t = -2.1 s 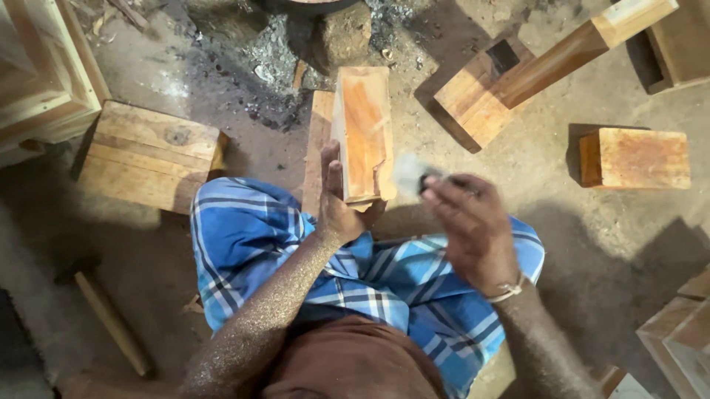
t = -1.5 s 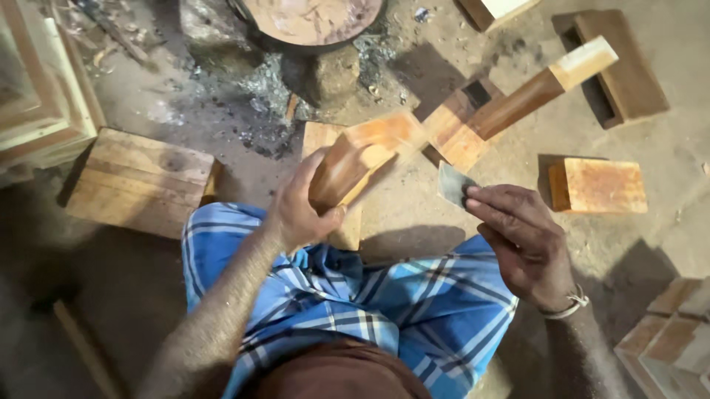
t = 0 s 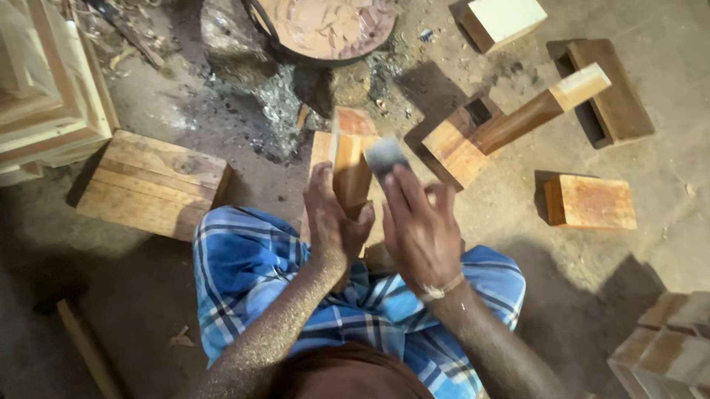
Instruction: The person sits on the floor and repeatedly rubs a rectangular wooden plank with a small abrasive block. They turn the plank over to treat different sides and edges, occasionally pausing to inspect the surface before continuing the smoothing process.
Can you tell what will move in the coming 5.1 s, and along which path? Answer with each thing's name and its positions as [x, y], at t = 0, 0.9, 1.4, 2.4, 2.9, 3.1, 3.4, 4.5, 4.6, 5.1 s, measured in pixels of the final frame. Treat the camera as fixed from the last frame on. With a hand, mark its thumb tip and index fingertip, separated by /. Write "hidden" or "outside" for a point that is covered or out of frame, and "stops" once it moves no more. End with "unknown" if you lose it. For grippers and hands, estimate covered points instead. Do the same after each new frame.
shallow wooden box with white panel: [353, 172] [363, 210] [365, 216] outside hidden hidden hidden hidden hidden hidden
shallow wooden box with white panel: hidden hidden hidden hidden outside outside outside [357, 183] [356, 183] [346, 187]
metal putty scraper with dark handle: [390, 166] [424, 190] [491, 236] outside hidden hidden hidden [440, 233] [427, 226] [427, 102]
left hand: [368, 204]/[328, 163] [329, 245]/[326, 192] [330, 217]/[337, 179] [368, 279]/[368, 253] outside outside outside [317, 209]/[301, 179] [319, 209]/[302, 178] [324, 203]/[303, 174]
right hand: [388, 208]/[388, 179] [458, 219]/[443, 201] [473, 250]/[467, 236] outside [317, 229]/[321, 224] [356, 185]/[355, 187] unknown

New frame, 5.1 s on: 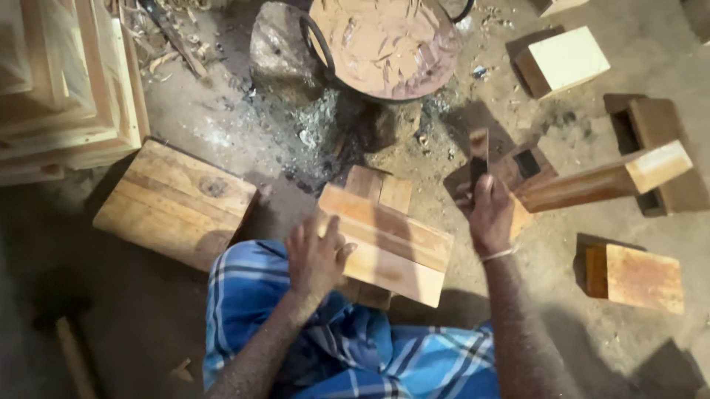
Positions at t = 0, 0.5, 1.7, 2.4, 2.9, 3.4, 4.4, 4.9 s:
metal putty scraper with dark handle: [478, 164] [377, 67] [350, 281] [421, 232] [453, 221] [337, 287] [393, 287] [441, 247]
left hand: [354, 251]/[336, 218] [357, 253]/[324, 216] [346, 226]/[344, 227] [338, 231]/[330, 234] [334, 235]/[326, 236] [342, 231]/[337, 232] [348, 224]/[337, 226] [344, 229]/[333, 230]
right hand: [481, 177]/[471, 172] [385, 82]/[380, 74] [356, 300]/[356, 277] [426, 257]/[425, 239] [463, 236]/[461, 219] [344, 308]/[350, 291] [394, 301]/[400, 280] [441, 272]/[446, 254]

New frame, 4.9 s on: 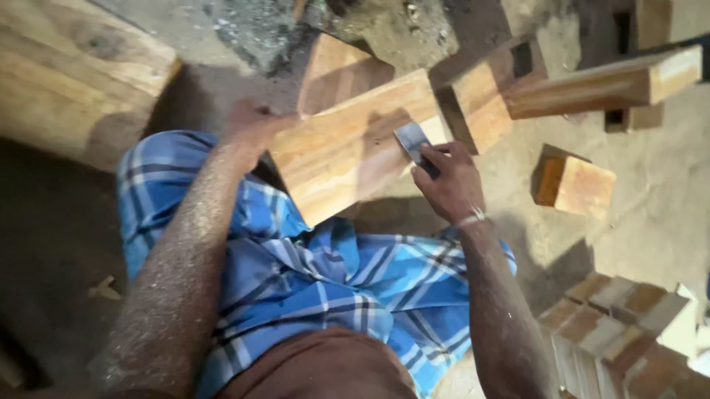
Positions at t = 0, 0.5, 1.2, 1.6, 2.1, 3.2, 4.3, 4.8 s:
shallow wooden box with white panel: [355, 147] [353, 151] [358, 150] [354, 149] [348, 149] [340, 114] [354, 138] [348, 133]
metal putty scraper with dark handle: [417, 149] [440, 141] [357, 187] [475, 145] [438, 130] outside [405, 41] [397, 167]
left hand: [301, 120]/[286, 120] [296, 124]/[275, 128] [299, 122]/[283, 125] [299, 120]/[285, 121] [295, 123]/[278, 123] [315, 178]/[292, 172] [364, 160]/[340, 125] [346, 156]/[333, 126]
right hand: [414, 176]/[421, 157] [442, 164]/[449, 145] [377, 202]/[372, 189] [471, 160]/[472, 138] [457, 169]/[450, 153] outside [396, 87]/[398, 58] [419, 202]/[401, 172]

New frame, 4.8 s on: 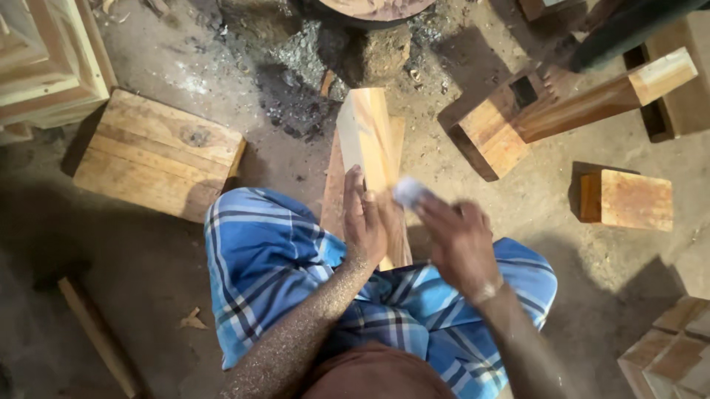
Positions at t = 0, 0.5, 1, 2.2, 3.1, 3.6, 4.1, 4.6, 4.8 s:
shallow wooden box with white panel: [369, 175] [371, 166] [369, 166] [370, 179] [369, 175] [368, 182] [392, 163] stops
metal putty scraper with dark handle: [413, 196] [416, 249] [413, 253] [388, 98] [439, 235] [434, 268] [459, 208] [455, 142] [422, 110]
left hand: [369, 193]/[358, 172] [363, 189]/[355, 167] [365, 186]/[351, 162] [351, 226]/[363, 188] [345, 231]/[359, 186] [373, 121]/[335, 75] [400, 219]/[384, 169] [396, 239]/[369, 161] [408, 245]/[363, 160]
right hand: [437, 224]/[416, 200] [436, 280]/[431, 266] [441, 291]/[420, 262] [392, 129]/[384, 109] [444, 258]/[438, 244] [453, 302]/[446, 285] [471, 207]/[458, 198] [463, 143]/[449, 130] [436, 156]/[438, 122]

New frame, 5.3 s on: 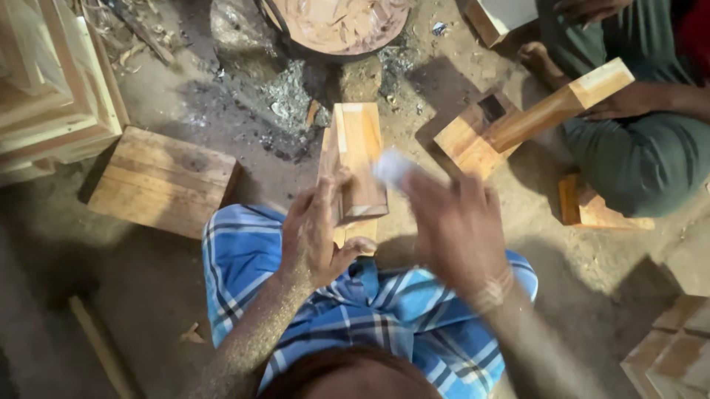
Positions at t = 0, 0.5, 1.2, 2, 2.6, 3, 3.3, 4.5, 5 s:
shallow wooden box with white panel: [357, 166] [367, 169] [375, 168] [378, 165] [351, 182] [354, 183] [354, 180] [355, 169] [352, 191]
metal putty scraper with dark handle: [394, 172] [463, 226] [420, 103] [459, 220] [377, 147] [358, 98] [379, 191] [462, 267] [362, 145]
left hand: [370, 241]/[326, 171] [379, 178]/[375, 110] [373, 240]/[388, 190] [408, 213]/[365, 174] [354, 145]/[323, 126] [338, 142]/[326, 130] [336, 141]/[327, 130] [360, 186]/[380, 141] [334, 214]/[345, 184]
right hand: [418, 208]/[402, 184] [468, 263]/[470, 233] [427, 146]/[418, 122] [470, 262]/[469, 233] [378, 161]/[377, 136] [375, 123]/[365, 109] [400, 225]/[387, 201] [453, 279]/[455, 255] [377, 170]/[373, 149]

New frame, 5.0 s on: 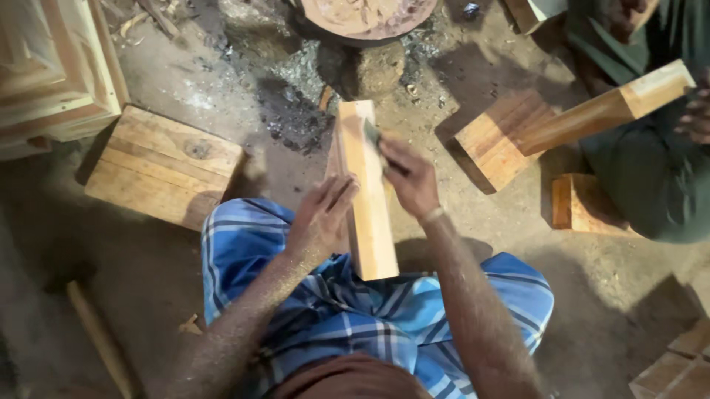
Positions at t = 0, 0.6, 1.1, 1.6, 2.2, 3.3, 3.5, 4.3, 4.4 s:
shallow wooden box with white panel: [364, 191] [366, 187] [363, 184] [366, 187] [382, 198] [379, 182] [388, 178] [381, 183] [382, 185]
metal putty scraper with dark handle: [377, 140] [399, 203] [430, 252] [448, 162] [407, 16] [448, 232] [459, 262] [462, 189] [446, 168]
left hand: [343, 213]/[356, 182] [343, 219]/[351, 180] [338, 182]/[333, 142] [384, 153]/[336, 98] [411, 273]/[383, 251] [383, 259]/[354, 175] [390, 215]/[360, 149] [384, 253]/[402, 217] [391, 261]/[400, 215]
right hand: [392, 167]/[390, 144] [423, 231]/[405, 211] [430, 288]/[424, 270] [470, 196]/[459, 176] [402, 23]/[401, 25] [481, 278]/[451, 242] [475, 315]/[457, 283] [461, 221]/[465, 187] [446, 199]/[447, 163]

